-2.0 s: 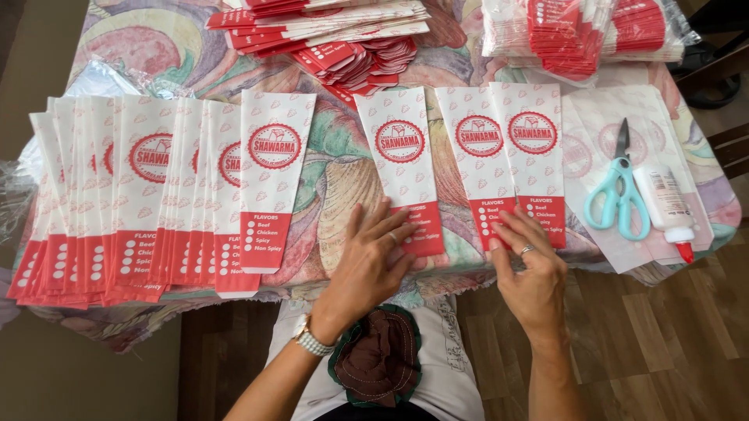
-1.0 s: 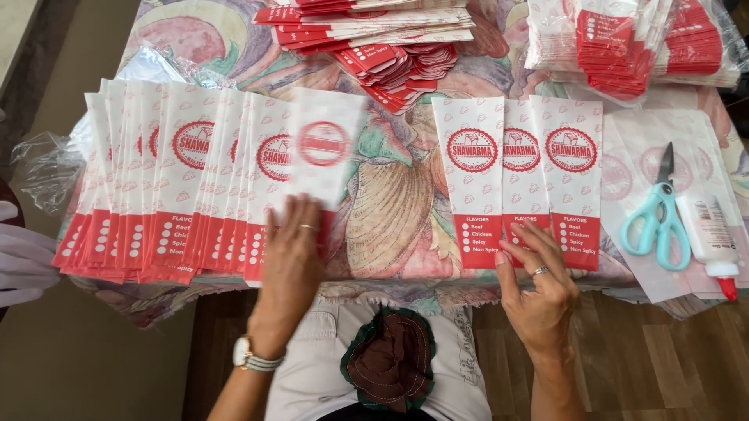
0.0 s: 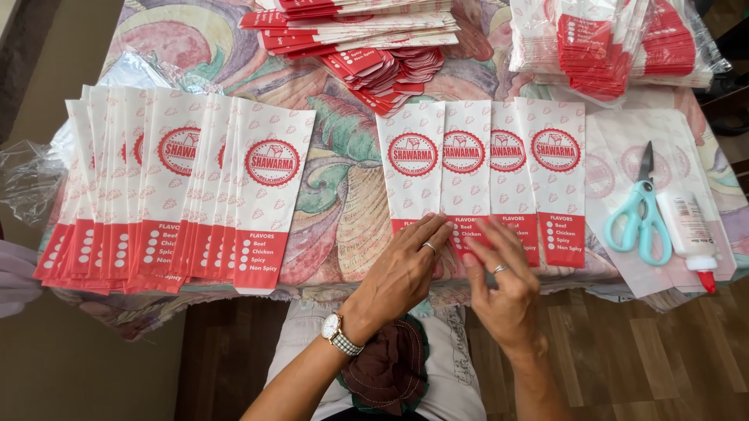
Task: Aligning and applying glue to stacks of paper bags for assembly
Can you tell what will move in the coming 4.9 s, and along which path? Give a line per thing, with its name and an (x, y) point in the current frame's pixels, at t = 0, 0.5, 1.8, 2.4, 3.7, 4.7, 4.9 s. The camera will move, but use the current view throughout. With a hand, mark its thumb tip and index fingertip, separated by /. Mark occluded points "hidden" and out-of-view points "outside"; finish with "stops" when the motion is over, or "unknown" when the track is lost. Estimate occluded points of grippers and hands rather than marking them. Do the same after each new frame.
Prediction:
red and white shawarma paper bag: (414, 187) (417, 185) (417, 185) (424, 214) (425, 184) stops
left hand: (432, 256)/(449, 224) (402, 197)/(416, 190) (397, 92)/(398, 93) (422, 249)/(427, 225) (430, 279)/(433, 267) (419, 266)/(431, 240) (424, 266)/(434, 240)
right hand: (465, 257)/(467, 238) (437, 161)/(436, 159) (454, 112)/(449, 106) (471, 253)/(475, 232) (441, 274)/(441, 265) (471, 265)/(472, 249) (473, 262)/(476, 248)

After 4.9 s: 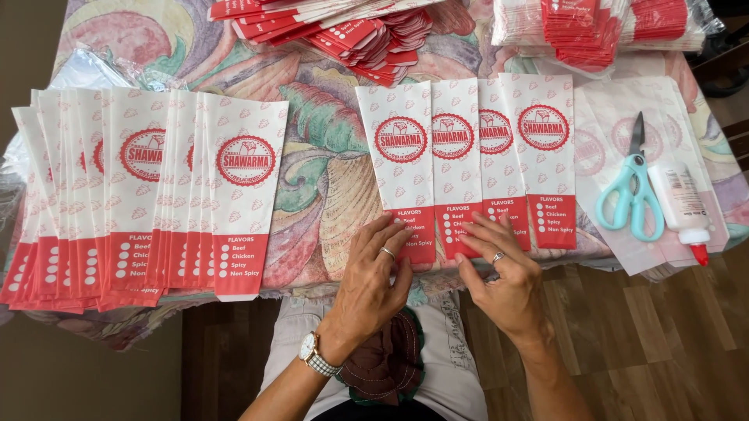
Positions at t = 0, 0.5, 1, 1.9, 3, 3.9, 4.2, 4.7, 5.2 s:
red and white shawarma paper bag: (243, 196) (246, 195) (352, 176) (358, 176) stops
red and white shawarma paper bag: hidden hidden (233, 193) (233, 193) (276, 191) (303, 178) (302, 181) stops
left hand: (406, 260)/(415, 232) (266, 265)/(270, 213) (369, 231)/(370, 192) (362, 277)/(358, 262) (330, 241)/(303, 204) (299, 278)/(296, 258) (302, 278)/(302, 263) (295, 279)/(288, 261) (295, 256)/(288, 211)
right hand: (457, 252)/(459, 238) (404, 267)/(399, 254) (403, 264)/(399, 249) (376, 270)/(375, 263) (381, 262)/(364, 253) (347, 266)/(342, 256) (314, 279)/(315, 264) (315, 280)/(304, 262) (352, 283)/(348, 257)

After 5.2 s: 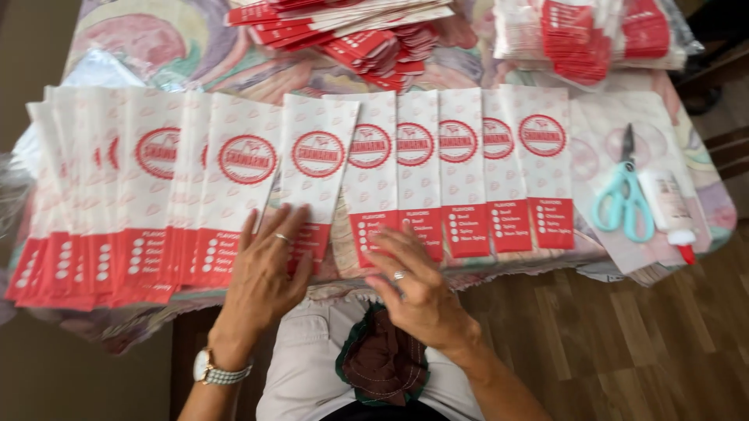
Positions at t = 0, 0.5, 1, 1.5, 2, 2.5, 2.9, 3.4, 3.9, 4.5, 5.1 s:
white glue bottle with red nozzle: (667, 205) (670, 199) (734, 190) (653, 229) (640, 234) (636, 235) (671, 241) (674, 243) (629, 238) (627, 243) (612, 241)
red and white shawarma paper bag: (314, 184) (227, 176) stops
left hand: (310, 252)/(305, 207) (260, 224)/(264, 190) (568, 226)/(558, 224) (546, 250)/(555, 227) (541, 254)/(555, 226) (547, 254)/(555, 227) (548, 240)/(548, 229) (556, 245)/(550, 227) (505, 249)/(507, 234) (506, 251)/(506, 233) (498, 233)/(509, 234)
right hand: (365, 278)/(363, 252) (649, 216)/(688, 200) (699, 202)/outside (600, 246)/(645, 225) (592, 248)/(633, 237) (592, 247)/(634, 234) (631, 252)/(678, 248) (637, 253)/(684, 248) (586, 250)/(634, 234) (594, 253)/(640, 238) (573, 252)/(617, 238)

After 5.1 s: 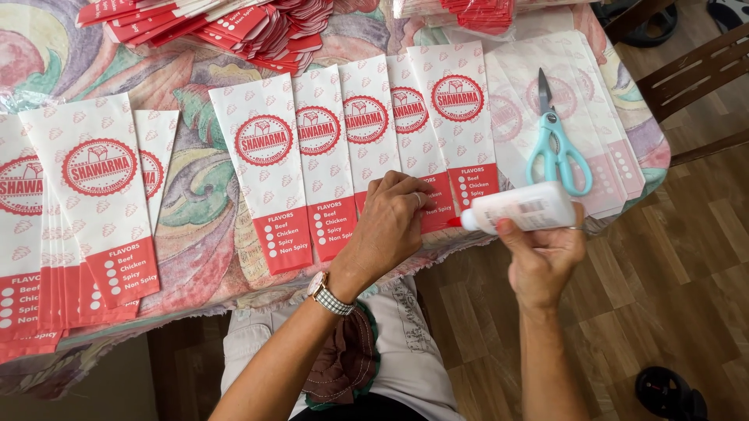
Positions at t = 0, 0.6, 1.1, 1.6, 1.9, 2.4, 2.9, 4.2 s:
white glue bottle with red nozzle: (521, 209) (467, 214) (472, 217) (434, 220) (488, 219) (395, 227) (426, 223) (322, 238)
left hand: (419, 214)/(432, 213) (385, 248)/(385, 225) (382, 247)/(385, 227) (369, 228)/(385, 224) (360, 224)/(381, 225) (333, 270)/(336, 240) (333, 255)/(334, 240) (281, 283)/(278, 257)
right hand: (500, 222)/(542, 200) (448, 230)/(483, 200) (451, 232)/(487, 204) (415, 236)/(448, 210) (469, 229)/(509, 204) (378, 249)/(406, 218) (406, 240)/(440, 212) (303, 263)/(326, 229)

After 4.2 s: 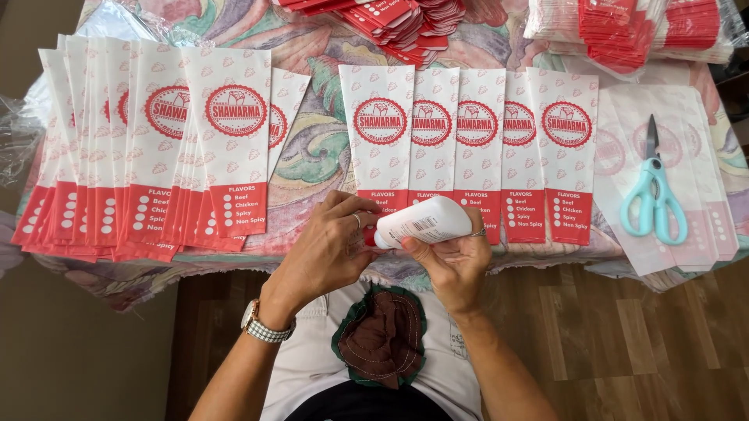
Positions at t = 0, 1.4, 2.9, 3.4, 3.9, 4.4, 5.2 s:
white glue bottle with red nozzle: (424, 223) (705, 231) (707, 215) stops
red and white shawarma paper bag: (566, 157) (566, 157) (566, 157) (566, 157) (568, 158) (575, 158) (583, 155)
left hand: (377, 255)/(381, 231) (368, 231)/(382, 222) (573, 240)/(562, 244) (564, 239)/(565, 232) (585, 240)/(568, 227) (558, 240)/(571, 238) (529, 251)/(529, 245)
right hand: (406, 242)/(436, 215) (701, 236)/outside (607, 241)/(605, 242) (600, 234)/(615, 236) (600, 235)/(614, 231) (594, 236)/(614, 233) (557, 248)/(554, 241)

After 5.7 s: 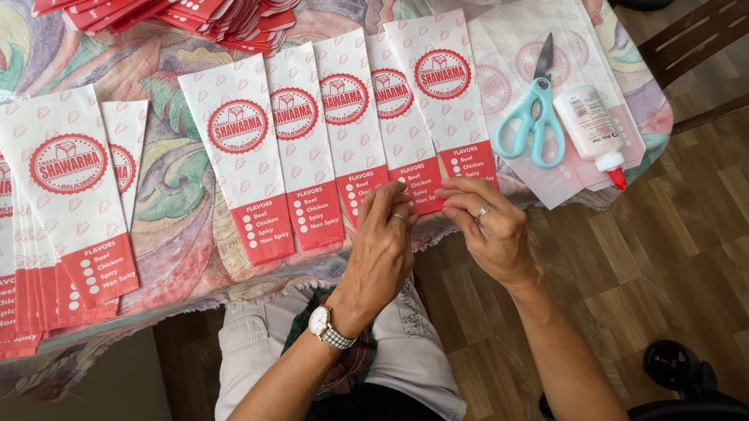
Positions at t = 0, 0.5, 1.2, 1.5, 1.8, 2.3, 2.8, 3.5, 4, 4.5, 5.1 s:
left hand: (414, 213)/(409, 222) (412, 213)/(404, 208) (417, 217)/(407, 199) (406, 220)/(405, 204) (390, 230)/(399, 222) (361, 237)/(357, 239) (361, 230)/(352, 235) (359, 231)/(350, 221) (377, 228)/(355, 219) (351, 233)/(353, 225) (290, 261)/(286, 246)
right hand: (442, 202)/(442, 205) (436, 195)/(443, 195) (442, 195)/(445, 191) (431, 195)/(440, 188) (449, 197)/(426, 193) (384, 228)/(379, 227) (384, 220)/(386, 224) (368, 219)/(385, 218) (380, 215)/(384, 218) (379, 216)/(382, 214) (400, 207)/(369, 204)

